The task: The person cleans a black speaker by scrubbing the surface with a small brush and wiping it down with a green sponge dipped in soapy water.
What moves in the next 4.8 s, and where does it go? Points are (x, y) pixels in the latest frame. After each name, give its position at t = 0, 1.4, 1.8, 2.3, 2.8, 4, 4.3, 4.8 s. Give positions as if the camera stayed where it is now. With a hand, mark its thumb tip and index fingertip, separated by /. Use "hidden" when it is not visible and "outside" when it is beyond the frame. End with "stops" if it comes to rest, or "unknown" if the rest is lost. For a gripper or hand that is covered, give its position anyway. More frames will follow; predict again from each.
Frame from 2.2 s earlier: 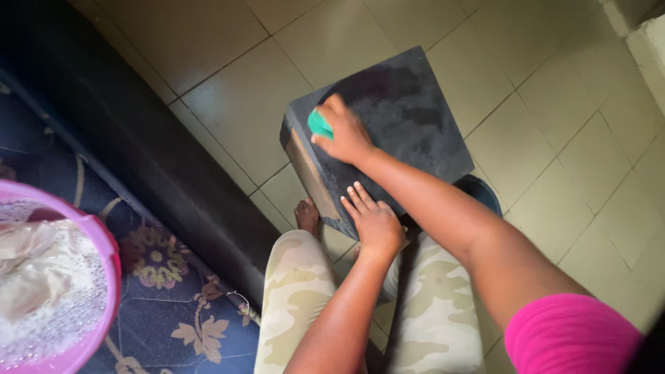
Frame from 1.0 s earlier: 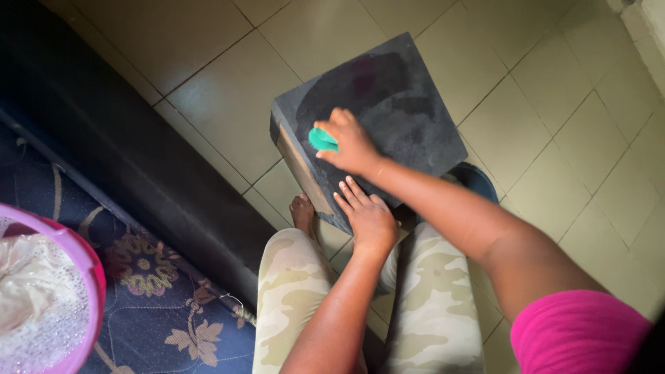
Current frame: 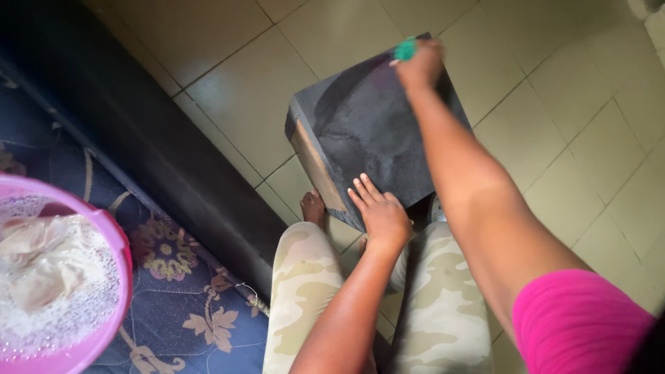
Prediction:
small green scrub brush: (406, 51) (334, 138) (421, 57) (393, 71) (341, 93) (344, 147) (390, 71) (374, 142)
left hand: (402, 212)/(380, 201) (395, 210)/(376, 196) (399, 212)/(381, 202) (396, 214)/(379, 202) (396, 211)/(379, 200) (393, 209)/(374, 204) (389, 204)/(370, 208) (388, 220)/(370, 209)
right hand: (391, 63)/(410, 50) (339, 149)/(346, 122) (402, 69)/(421, 54) (380, 87)/(394, 72) (341, 107)/(352, 88) (352, 160)/(345, 131) (384, 93)/(391, 60) (376, 152)/(371, 126)

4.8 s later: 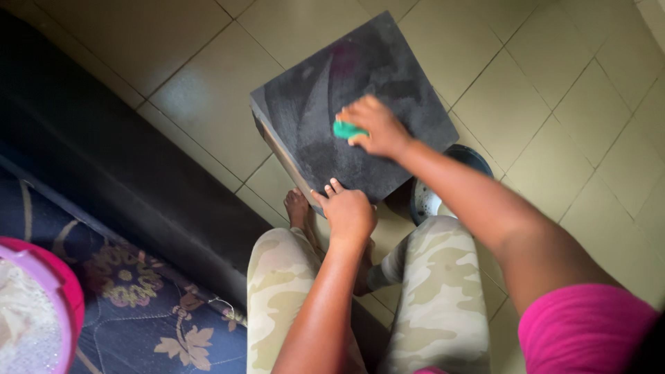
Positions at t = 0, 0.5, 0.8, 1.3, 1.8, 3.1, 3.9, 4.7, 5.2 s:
small green scrub brush: (348, 130) (376, 85) (395, 166) (403, 108) (418, 133) (367, 19) (381, 20) (389, 55) (448, 154)
left hand: (371, 208)/(353, 198) (379, 208)/(355, 196) (382, 205)/(362, 174) (382, 208)/(356, 160) (380, 209)/(354, 160) (388, 205)/(362, 158) (386, 205)/(360, 158) (386, 208)/(359, 159) (383, 212)/(356, 162)
right hand: (352, 140)/(344, 114) (373, 104)/(373, 72) (393, 174)/(390, 149) (394, 112)/(400, 92) (408, 142)/(412, 120) (359, 31)/(374, 18) (370, 29)/(383, 8) (381, 77)/(388, 55) (435, 157)/(439, 138)

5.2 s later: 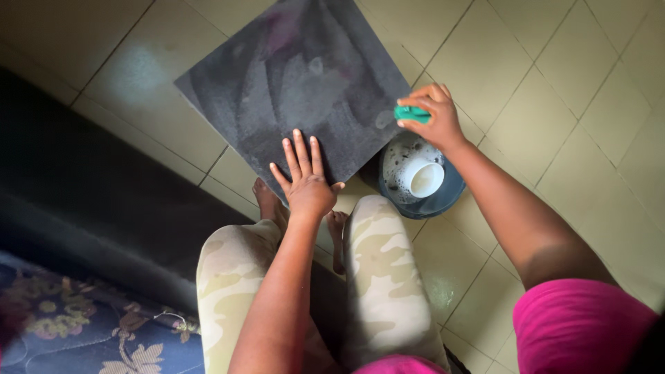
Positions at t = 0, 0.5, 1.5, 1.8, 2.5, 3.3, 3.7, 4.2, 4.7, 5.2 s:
small green scrub brush: (412, 114) (383, 131) (324, 166) (404, 84) (398, 99) (321, 162) (417, 77) (323, 117) (301, 175) (344, 71)
left hand: (344, 186)/(309, 136) (346, 187)/(311, 134) (260, 163)/(241, 166) (259, 172)/(258, 173) (262, 174)/(259, 171) (263, 170)/(255, 172) (266, 172)/(257, 173) (268, 170)/(257, 173) (269, 168)/(260, 169) (265, 173)/(262, 166)

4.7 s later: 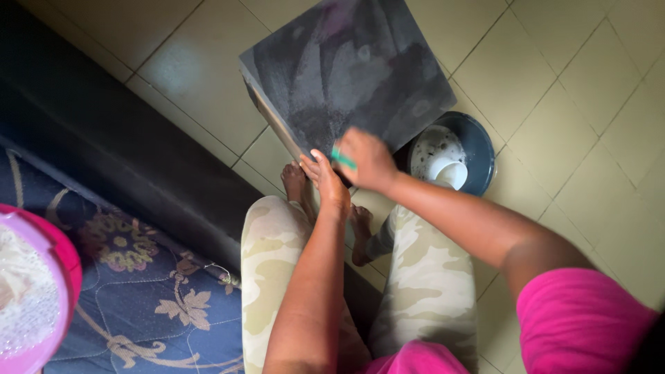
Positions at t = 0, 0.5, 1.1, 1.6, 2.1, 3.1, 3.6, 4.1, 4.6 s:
small green scrub brush: (343, 159) (389, 69) (269, 75) (253, 72) (306, 154) (451, 75) (392, 66) (335, 104) (302, 112)
left hand: (313, 151)/(300, 156) (309, 156)/(303, 153) (302, 159)/(304, 152) (302, 158)/(300, 153) (285, 164)/(300, 146) (304, 159)/(292, 153) stops
right hand: (338, 159)/(345, 137) (377, 74)/(398, 54) (265, 88)/(266, 59) (251, 87)/(248, 59) (297, 161)/(296, 142) (429, 79)/(456, 68) (376, 79)/(394, 60) (325, 115)/(332, 95) (298, 116)/(306, 98)

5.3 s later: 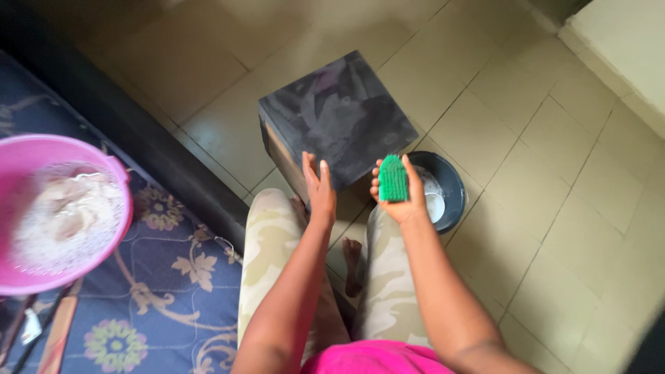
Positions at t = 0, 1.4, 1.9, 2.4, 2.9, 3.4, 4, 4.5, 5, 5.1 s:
small green scrub brush: (393, 179) (327, 208) (232, 224) (296, 214) (379, 184) (126, 204) (94, 204) (95, 200) (109, 198) (72, 184)
left hand: (324, 166)/(306, 156) (348, 229)/(318, 200) (241, 226)/(225, 209) (312, 234)/(285, 200) (308, 202)/(322, 179) (163, 237)/(179, 227) (178, 247)/(197, 237) (176, 249)/(191, 242) stops
right hand: (406, 154)/(380, 160) (356, 193)/(337, 188) (292, 212)/(266, 203) (317, 204)/(305, 197) (403, 175)/(380, 167) (120, 197)/(117, 176) (114, 224)/(91, 195) (88, 214)/(67, 171) (105, 212)/(84, 174) (72, 206)/(57, 173)

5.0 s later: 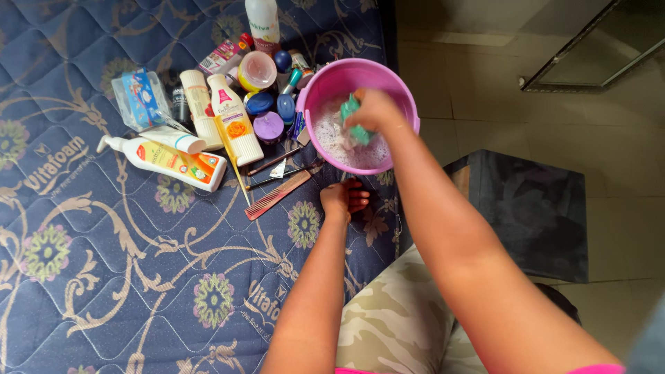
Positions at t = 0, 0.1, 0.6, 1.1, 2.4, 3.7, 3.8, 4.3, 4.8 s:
small green scrub brush: (355, 121) (360, 99) (349, 119) (387, 55) (521, 181) (511, 187) (490, 206) (502, 209) (531, 197)
left hand: (348, 179)/(358, 183) (347, 179)/(358, 182) (348, 180)/(359, 182) (342, 181)/(357, 182) (507, 215)/(502, 213) (512, 266)/(495, 246) (510, 266)/(493, 246) stops
right hand: (350, 127)/(353, 98) (352, 110)/(355, 88) (359, 139)/(347, 107) (387, 66)/(385, 41) (521, 174)/(522, 173) (510, 198)/(527, 184) (497, 212)/(511, 192) (507, 218)/(523, 198) (525, 210)/(544, 194)

